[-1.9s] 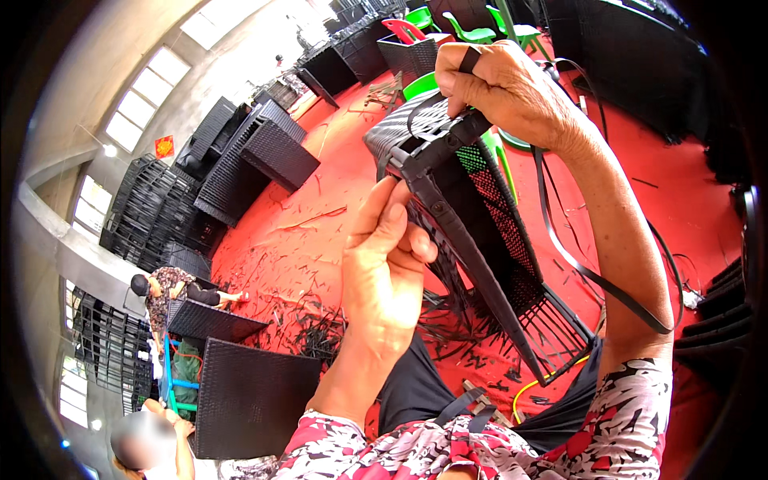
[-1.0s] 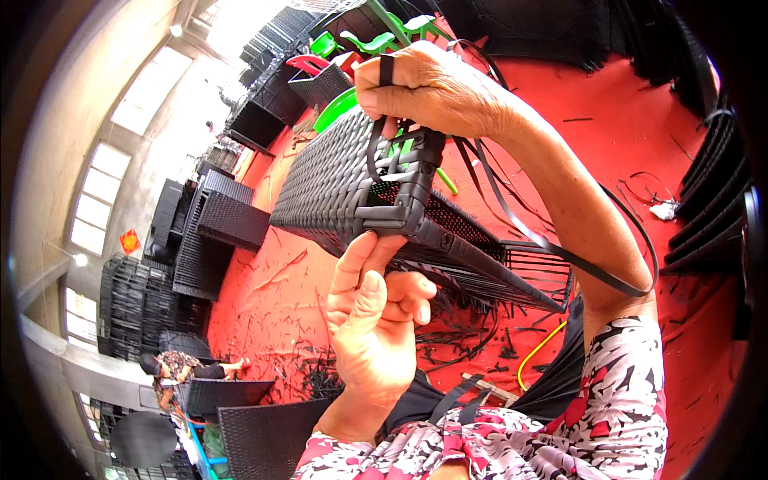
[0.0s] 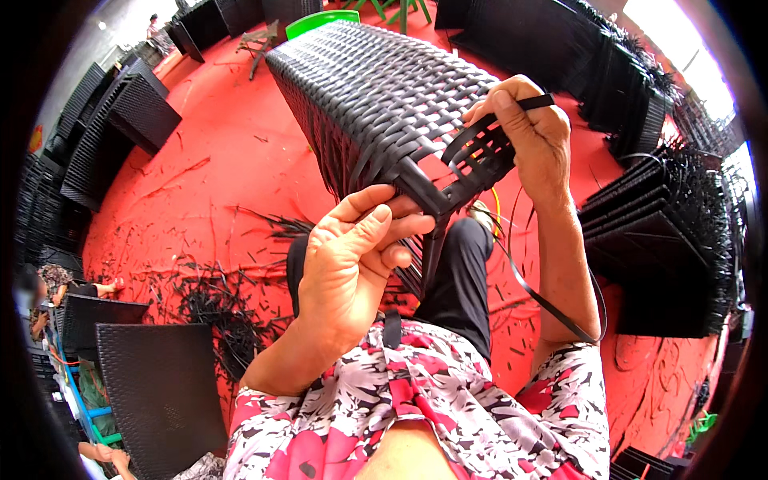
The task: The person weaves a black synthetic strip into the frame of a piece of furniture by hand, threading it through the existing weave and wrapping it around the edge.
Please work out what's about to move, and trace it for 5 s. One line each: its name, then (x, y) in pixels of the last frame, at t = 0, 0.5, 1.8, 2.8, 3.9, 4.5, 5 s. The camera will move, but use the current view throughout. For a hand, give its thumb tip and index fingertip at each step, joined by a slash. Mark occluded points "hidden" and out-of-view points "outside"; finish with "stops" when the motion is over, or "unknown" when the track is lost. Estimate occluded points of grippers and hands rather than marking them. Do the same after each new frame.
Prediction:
black woven furniture frame: (378, 126) (373, 144) (404, 172) (397, 164) (374, 204) (386, 210) (398, 206)
long black synthetic strip: (516, 274) (512, 308) (583, 357) (590, 377) (561, 385) (520, 378) (455, 246)
left hand: (376, 204)/(390, 186) (387, 229)/(406, 231) (443, 224)/(441, 237) (443, 226)/(444, 233) (430, 266)/(432, 270) (428, 276)/(446, 268) (454, 259)/(478, 247)
right hand: (495, 90)/(484, 106) (511, 130)/(494, 138) (479, 271)/(470, 240) (500, 248)/(499, 242) (465, 245)/(457, 220) (464, 273)/(442, 260) (480, 280)/(468, 274)

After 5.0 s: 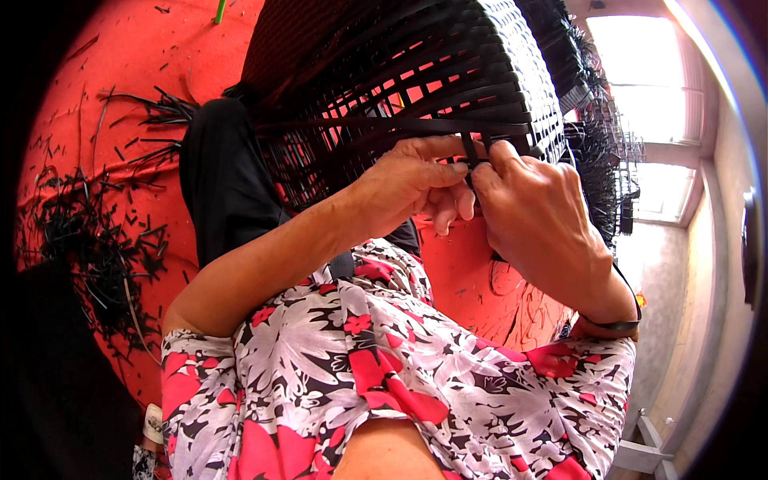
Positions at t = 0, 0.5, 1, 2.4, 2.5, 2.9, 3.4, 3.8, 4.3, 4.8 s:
black woven furniture frame: (402, 78) (399, 80) (392, 81) (402, 71) (407, 69) (420, 72) (431, 84) (425, 97) (462, 75) (502, 39)
long black synthetic strip: (470, 150) (457, 156) (566, 186) (562, 184) (559, 189) (562, 201) (462, 155) (332, 202) (400, 146) (614, 165)
left hand: (467, 165)/(487, 158) (446, 161)/(446, 167) (431, 174)/(434, 179) (425, 173)/(430, 176) (423, 167)/(424, 176) (428, 175)/(429, 175) (408, 191)/(408, 196) (168, 280)/(169, 284) (246, 216)/(250, 200) (365, 171)/(361, 164)
right hand: (498, 197)/(496, 188) (484, 165)/(471, 143) (457, 193)/(450, 169) (446, 198)/(440, 169) (430, 203)/(433, 170) (434, 192)/(433, 165) (555, 181)/(582, 126) (565, 175)/(565, 119) (647, 206)/(621, 177) (664, 174)/(643, 180)

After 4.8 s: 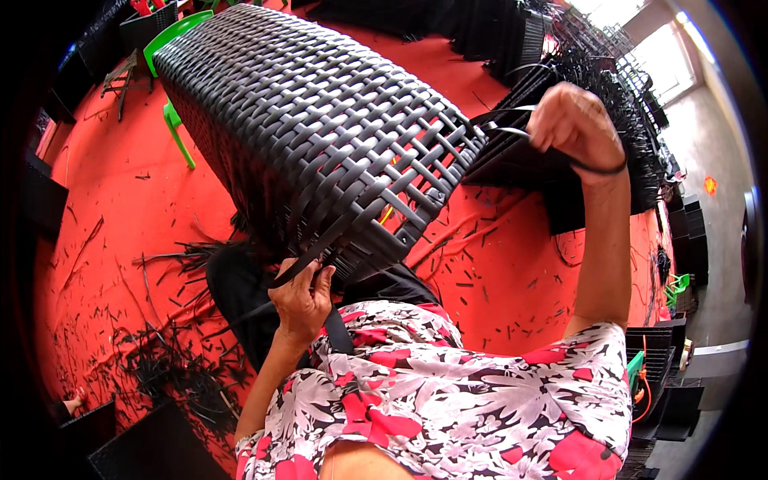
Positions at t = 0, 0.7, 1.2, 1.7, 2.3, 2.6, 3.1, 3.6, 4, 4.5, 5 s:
long black synthetic strip: (510, 130) (521, 121) (529, 117) (548, 120) (549, 101) (542, 110) (533, 126) (529, 152) (562, 102) (568, 67) (569, 101)
left hand: (327, 265)/(318, 264) (301, 291)/(294, 291) (287, 301)/(279, 303) (281, 306)/(273, 306) (278, 308)/(270, 309) (280, 311)/(272, 311) (282, 315)/(274, 313) (282, 308)/(275, 312) (289, 309)/(282, 311) (289, 309)/(282, 312) (283, 311)/(276, 314)
right hand: (576, 86)/(558, 113) (538, 175)/(524, 180) (557, 118)/(536, 126) (596, 113)/(562, 116) (563, 105)/(564, 88) (563, 101)/(561, 82) (557, 128)/(552, 110) (562, 181)/(565, 183) (594, 95)/(588, 90) (606, 59)/(594, 54) (608, 96)/(602, 86)

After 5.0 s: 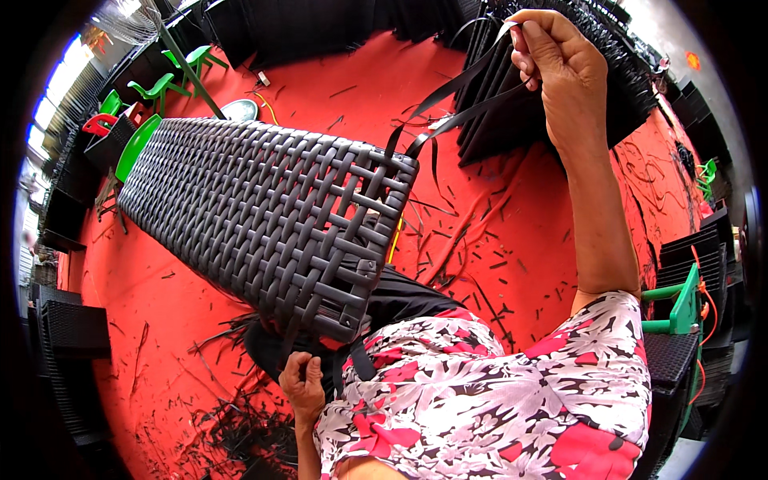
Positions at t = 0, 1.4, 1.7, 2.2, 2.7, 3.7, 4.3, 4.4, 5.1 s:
long black synthetic strip: (480, 62) (471, 43) outside (453, 5) (426, 96) (435, 130) (419, 132) (418, 132) (421, 140)
left hand: (316, 357)/(312, 361) (315, 356)/(310, 359) (318, 358)/(314, 363) (321, 360)/(319, 363) (313, 383)/(312, 387) (311, 399)/(310, 402) (312, 399)/(308, 401) (312, 399)/(309, 401) (214, 331)/(210, 335)
right hand: (517, 33)/(507, 24) (513, 27)/(528, 54) (516, 17)/outside (487, 14)/(460, 5) (444, 97)/(414, 78) (448, 119)/(443, 104) (430, 129)/(425, 119) (431, 128)/(427, 119) (441, 147)/(442, 140)

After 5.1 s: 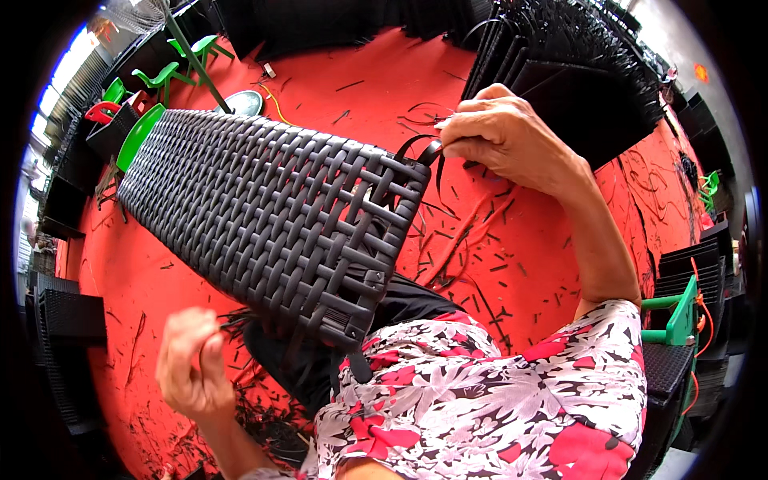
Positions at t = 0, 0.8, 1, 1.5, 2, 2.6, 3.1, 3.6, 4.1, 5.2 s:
long black synthetic strip: (430, 142) (462, 138) (450, 112) (442, 108) (440, 106) (442, 88) (416, 91) (395, 101) (409, 109) (447, 127)
left hand: (214, 327)/(210, 331) (414, 140)/(417, 135) (395, 122)/(403, 114) (388, 125)/(403, 117) (390, 137)/(401, 117) (399, 116)/(409, 108) (386, 112)/(389, 96) (372, 94)/(363, 97) (393, 107)/(397, 97) (432, 127)/(448, 112)
right hand: (450, 150)/(451, 142) (487, 137)/(481, 127) (482, 129)/(480, 123) (476, 124)/(475, 112) (470, 128)/(471, 110) (453, 126)/(452, 76) (432, 160)/(428, 148) (436, 136)/(432, 132) (441, 151)/(435, 137) (427, 172)/(428, 147)

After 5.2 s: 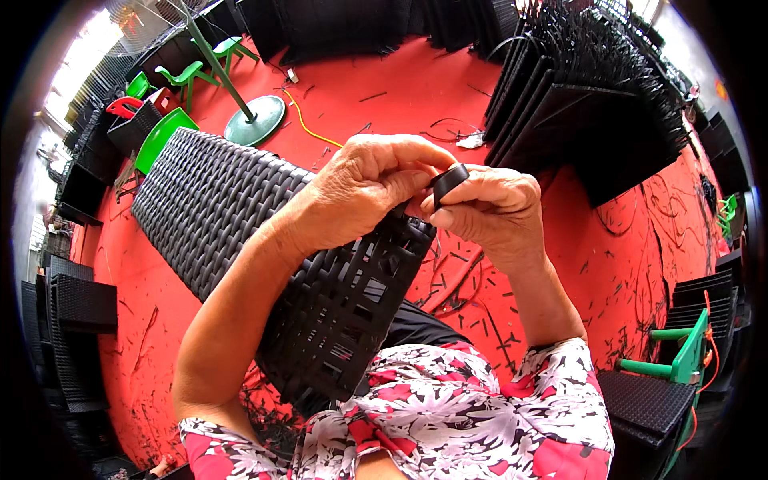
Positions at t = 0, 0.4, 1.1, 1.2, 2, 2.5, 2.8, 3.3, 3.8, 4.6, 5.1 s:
black woven furniture frame: (282, 246) (282, 246) (282, 246) (282, 246) (282, 246) (282, 246) (282, 246) (282, 246) (286, 256) (295, 266) (299, 269)
long black synthetic strip: (449, 180) (419, 185) (458, 156) (457, 153) (456, 147) (449, 153) (451, 131) (441, 124) stops
left hand: (433, 183)/(451, 166) (400, 162)/(387, 158) (413, 170)/(422, 158) (407, 159)/(416, 147) (424, 158)/(426, 154) (406, 150)/(423, 150) (407, 145)/(414, 142) (312, 237)/(314, 232) (340, 358)/(322, 346) (344, 359)/(334, 345) (338, 351)/(325, 355)
right hand: (426, 224)/(429, 202) (444, 231)/(450, 219) (466, 186)/(471, 187) (465, 187)/(469, 188) (470, 152)/(468, 133) (455, 198)/(444, 177) (465, 167)/(461, 157) (483, 148)/(466, 108) (404, 248)/(389, 236) (392, 288)/(379, 287) (386, 290)/(382, 290)

